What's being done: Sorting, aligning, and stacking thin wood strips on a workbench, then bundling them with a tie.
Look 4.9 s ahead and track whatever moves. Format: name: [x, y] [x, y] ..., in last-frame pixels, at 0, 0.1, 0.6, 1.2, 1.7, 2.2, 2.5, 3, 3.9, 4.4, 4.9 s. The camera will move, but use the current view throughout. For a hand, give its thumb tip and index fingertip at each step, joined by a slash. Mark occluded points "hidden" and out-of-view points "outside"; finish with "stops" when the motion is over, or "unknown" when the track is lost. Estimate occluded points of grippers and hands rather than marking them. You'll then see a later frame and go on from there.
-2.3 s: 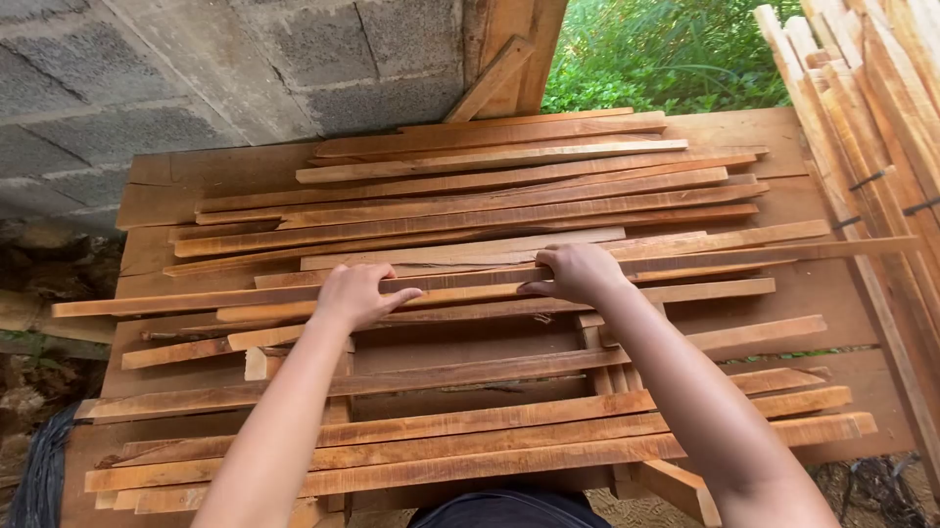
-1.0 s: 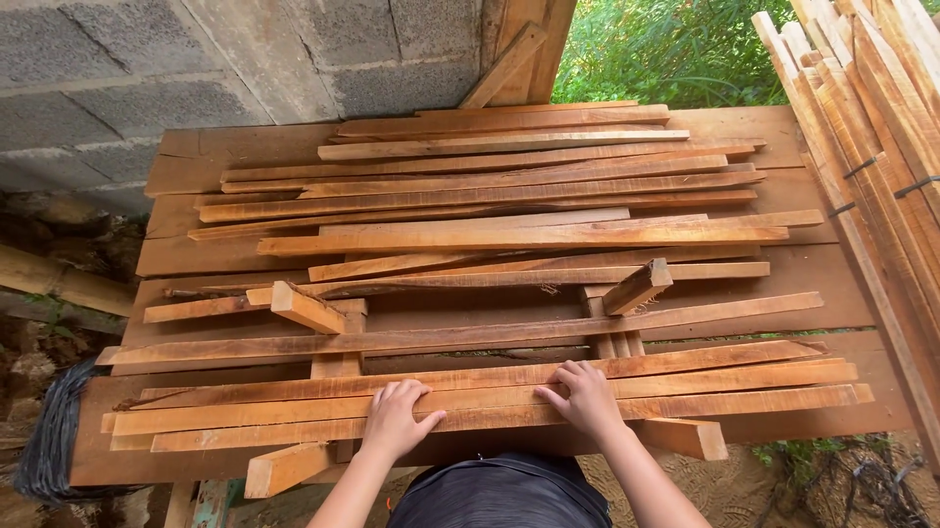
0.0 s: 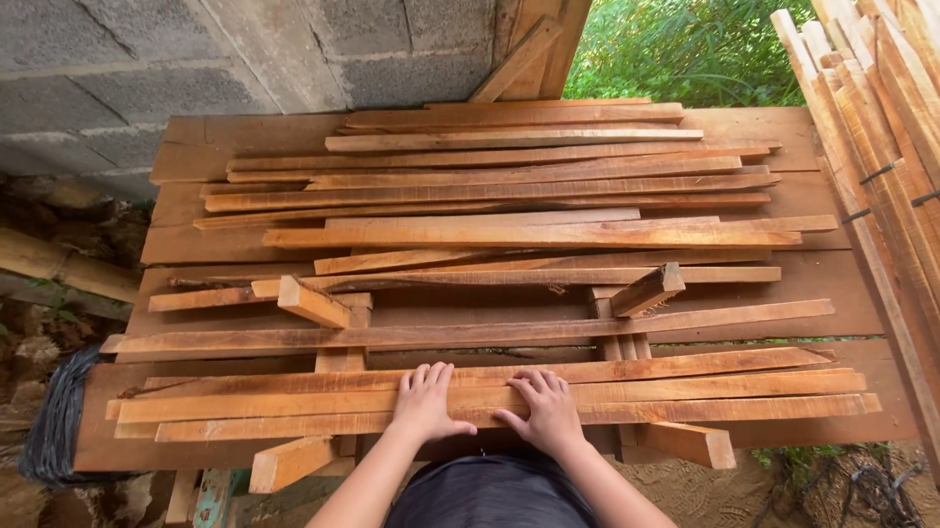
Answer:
left hand: [474, 434]/[447, 365] [473, 427]/[447, 363] [472, 432]/[446, 370] [471, 425]/[448, 376] [471, 424]/[448, 376] [472, 424]/[448, 373] [473, 426]/[448, 374] [471, 424]/[449, 377] [477, 442]/[464, 375] [472, 433]/[468, 387] [468, 432]/[467, 385]
right hand: [496, 410]/[511, 380] [496, 409]/[514, 381] [491, 408]/[514, 388] [499, 416]/[511, 393] [491, 404]/[496, 381] [486, 406]/[494, 387] [485, 410]/[491, 387] [489, 409]/[492, 387] [483, 384]/[500, 362] [470, 383]/[512, 376] [463, 386]/[511, 376]

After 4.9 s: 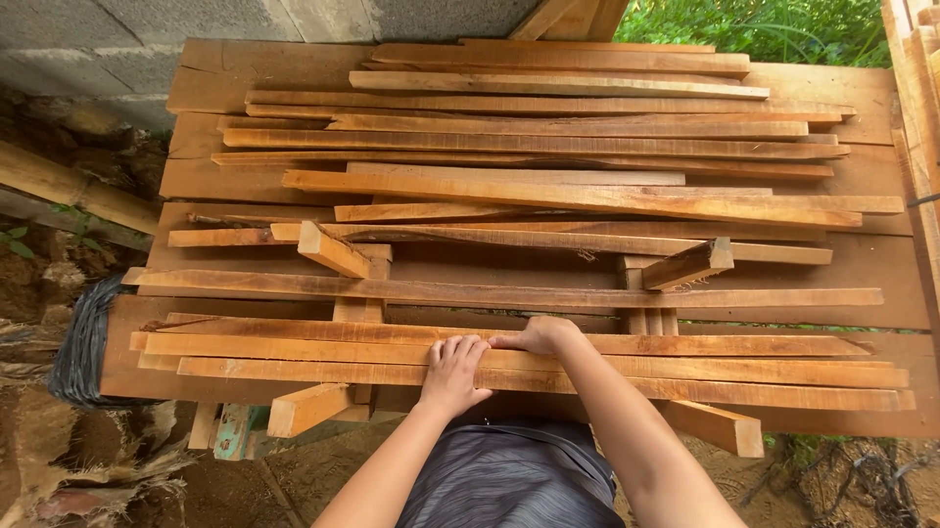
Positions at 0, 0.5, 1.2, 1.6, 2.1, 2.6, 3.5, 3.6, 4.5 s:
long dark brown wood strip: [505, 296] [505, 296] [505, 296] [505, 296] [497, 288] [509, 317] [498, 331] stops
left hand: [485, 393]/[486, 348] [483, 394]/[484, 346] [485, 389]/[484, 344] [485, 390]/[485, 343] [484, 392]/[484, 344] [485, 393]/[484, 344] [488, 351]/[475, 325] [486, 353]/[473, 326] [501, 394]/[489, 329]
right hand: [484, 349]/[531, 341] [491, 347]/[524, 345] [494, 347]/[523, 347] [494, 346]/[522, 348] [513, 310]/[525, 289] [505, 320]/[530, 322] [511, 343]/[524, 321] stops

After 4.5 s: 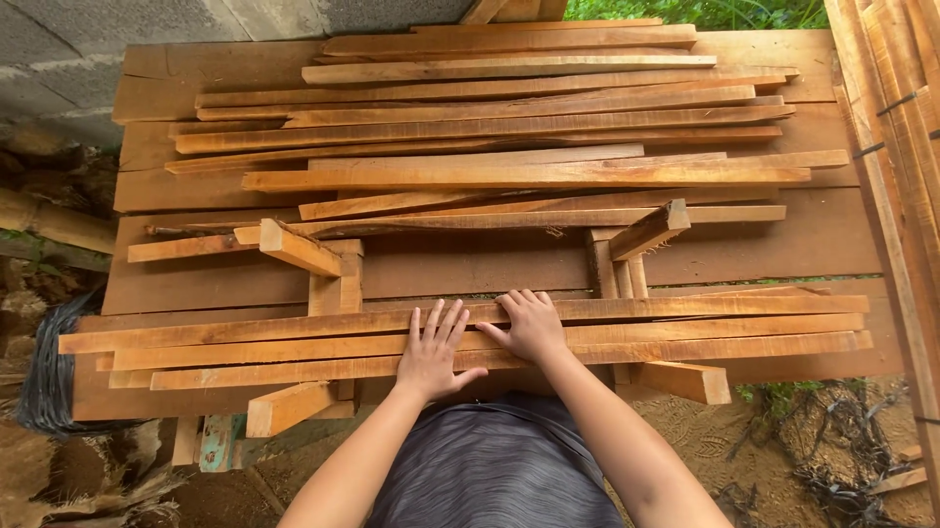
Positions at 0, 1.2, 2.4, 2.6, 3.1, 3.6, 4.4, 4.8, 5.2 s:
long light orange wood strip: [492, 340] [491, 339] [468, 287] [481, 282] [483, 273] stops
long dark brown wood strip: [470, 315] [470, 308] [459, 262] [454, 260] [472, 289] [467, 348] [466, 363] [466, 363] [455, 360]
shorter orange wood strip: [504, 358] [505, 357] [481, 293] [495, 281] [488, 294] stops
left hand: [483, 375]/[466, 313] [475, 374]/[475, 339] [472, 307]/[460, 297] [472, 278]/[461, 290] [485, 344]/[473, 308] [464, 366]/[461, 334] [475, 330]/[457, 315] stops
right hand: [483, 325]/[497, 302] [484, 315]/[502, 298] [479, 267]/[496, 250] [479, 265]/[496, 248] [487, 297]/[502, 279] [491, 356]/[503, 332] [488, 377]/[503, 353] [487, 378]/[505, 350] [485, 369]/[506, 350]

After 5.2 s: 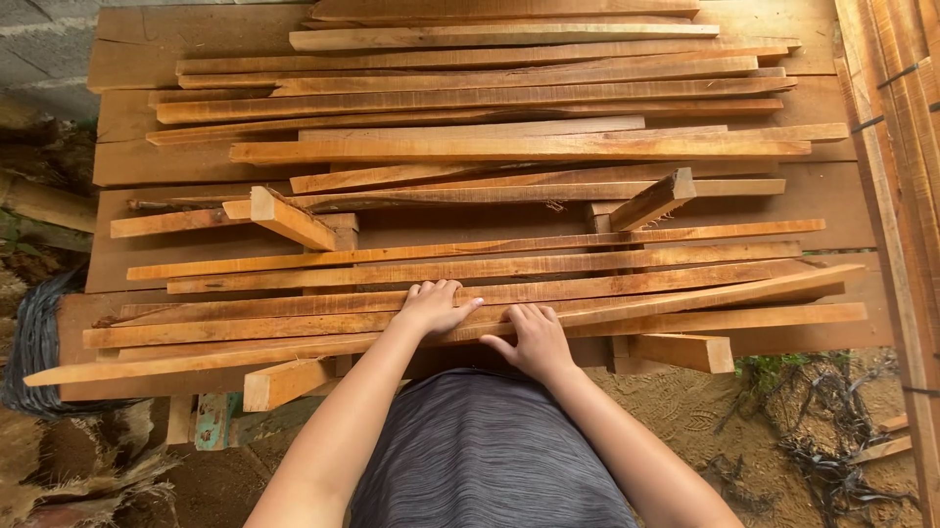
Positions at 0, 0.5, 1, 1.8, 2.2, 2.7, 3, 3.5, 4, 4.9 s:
long light orange wood strip: [477, 248] [477, 248] [477, 248] [477, 248] [477, 248] [477, 248] [475, 253] [473, 265] [455, 305] [481, 261]
long dark brown wood strip: [455, 333] [464, 333] [454, 335] [466, 335] [472, 327] [466, 267] [454, 244] [463, 236] [461, 239] [463, 253]
shorter orange wood strip: [485, 267] [485, 267] [485, 267] [485, 267] [485, 267] [485, 267] [482, 260] [478, 266] [477, 311] [488, 274]
left hand: [477, 299]/[457, 290] [477, 301]/[456, 289] [477, 300]/[456, 289] [474, 298]/[458, 288] [474, 297]/[460, 287] [462, 308]/[460, 293] [494, 243]/[453, 250] [468, 277]/[446, 245] [458, 327]/[451, 287] [459, 293]/[453, 252]
right hand: [486, 341]/[507, 322] [487, 338]/[504, 322] [488, 345]/[501, 321] [502, 350]/[503, 320] [502, 339]/[508, 315] [496, 281]/[499, 257] [490, 254]/[491, 227] [491, 244]/[493, 220] [481, 249]/[481, 225] [496, 261]/[514, 250]

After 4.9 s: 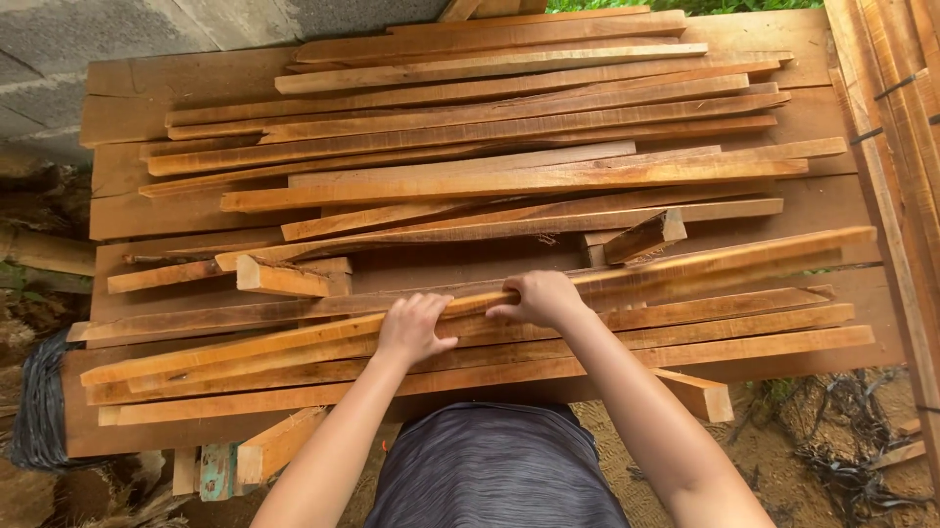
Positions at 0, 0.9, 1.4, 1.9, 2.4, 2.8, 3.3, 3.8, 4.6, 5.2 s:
long light orange wood strip: [479, 304] [481, 378] stops
left hand: [457, 341]/[449, 298] [455, 401]/[450, 374] [421, 340]/[412, 316] [457, 400]/[445, 371] [456, 400]/[447, 381] [453, 400]/[452, 373] [453, 401]/[454, 372] [452, 347]/[446, 332] [478, 394]/[438, 332] [466, 404]/[464, 340]
right hand: [492, 315]/[511, 300] [505, 395]/[506, 370] [509, 400]/[510, 373] [517, 399]/[521, 373] [508, 393]/[518, 379] [505, 394]/[505, 369] [495, 396]/[499, 370] [494, 345]/[505, 328] [478, 350]/[501, 330] [485, 337]/[490, 320]

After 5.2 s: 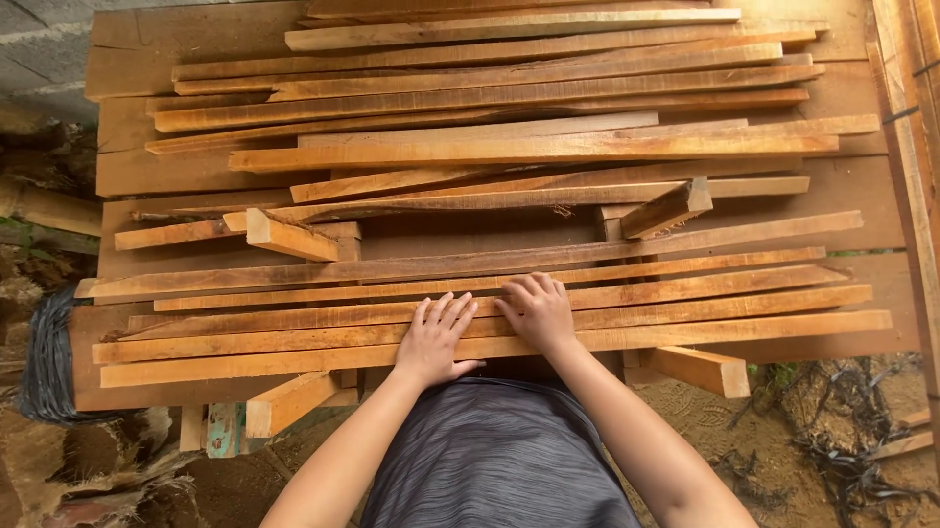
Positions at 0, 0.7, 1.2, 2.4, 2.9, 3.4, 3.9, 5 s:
shorter orange wood strip: [492, 282] [480, 278] [491, 311] [488, 326] [497, 322] [486, 326] [486, 324] [498, 321]
left hand: [476, 369]/[476, 306] [481, 347]/[458, 293] [466, 329]/[457, 298] [470, 356]/[460, 317] [472, 356]/[455, 302] [473, 352]/[455, 298] [472, 354]/[455, 302] [464, 359]/[460, 294]
right hand: [498, 302]/[503, 286] [495, 285]/[497, 272] [492, 322]/[499, 313] [493, 338]/[503, 315] [486, 341]/[495, 316] [489, 338]/[492, 315] [486, 336]/[494, 328] [464, 309]/[513, 305]

